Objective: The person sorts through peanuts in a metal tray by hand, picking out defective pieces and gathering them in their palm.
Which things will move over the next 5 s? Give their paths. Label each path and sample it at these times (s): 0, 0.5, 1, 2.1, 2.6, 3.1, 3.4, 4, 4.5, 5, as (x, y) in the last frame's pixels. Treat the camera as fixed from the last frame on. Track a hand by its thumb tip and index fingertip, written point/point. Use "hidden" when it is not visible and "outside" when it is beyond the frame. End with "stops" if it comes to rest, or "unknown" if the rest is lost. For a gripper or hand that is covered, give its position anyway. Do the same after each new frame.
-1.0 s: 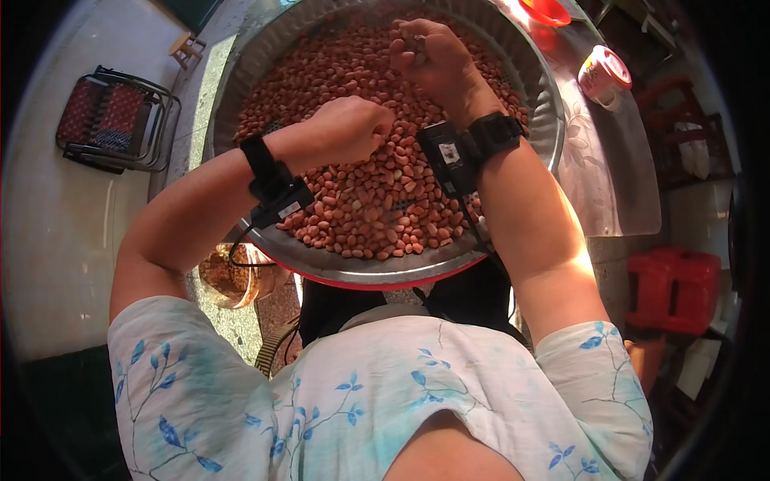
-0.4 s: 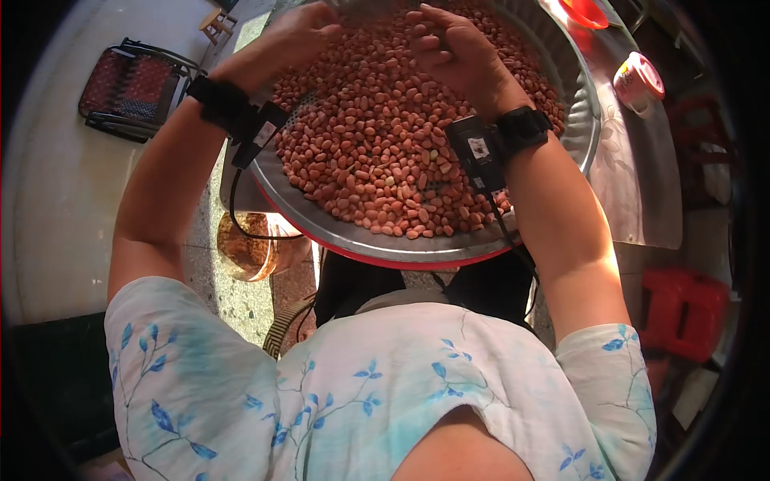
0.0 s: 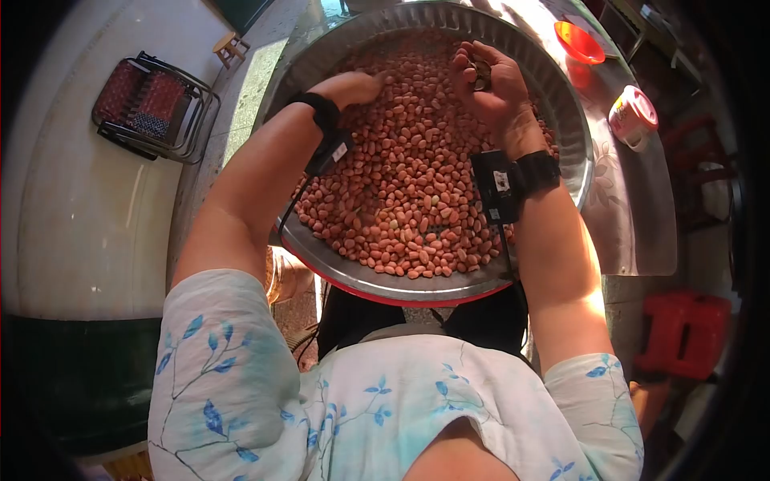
handful of defective peanuts: (480, 73) (503, 71) (490, 74) (448, 89) (410, 109) (432, 95) stops
left hand: (386, 88)/(377, 67) (409, 224)/(425, 196) (340, 123)/(344, 116) (364, 71)/(365, 66) (361, 82)/(357, 76) (320, 100)/(311, 101) (302, 122)/(298, 121) (300, 125)/(299, 121) (284, 133)/(281, 131) (284, 133)/(280, 134)
right hand: (477, 42)/(465, 43) (498, 38)/(492, 41) (485, 40)/(480, 42) (435, 59)/(425, 61) (398, 74)/(385, 95) (422, 62)/(414, 71) (419, 63)/(410, 73) (425, 61)/(416, 70) (422, 62)/(412, 69) (423, 64)/(411, 74)

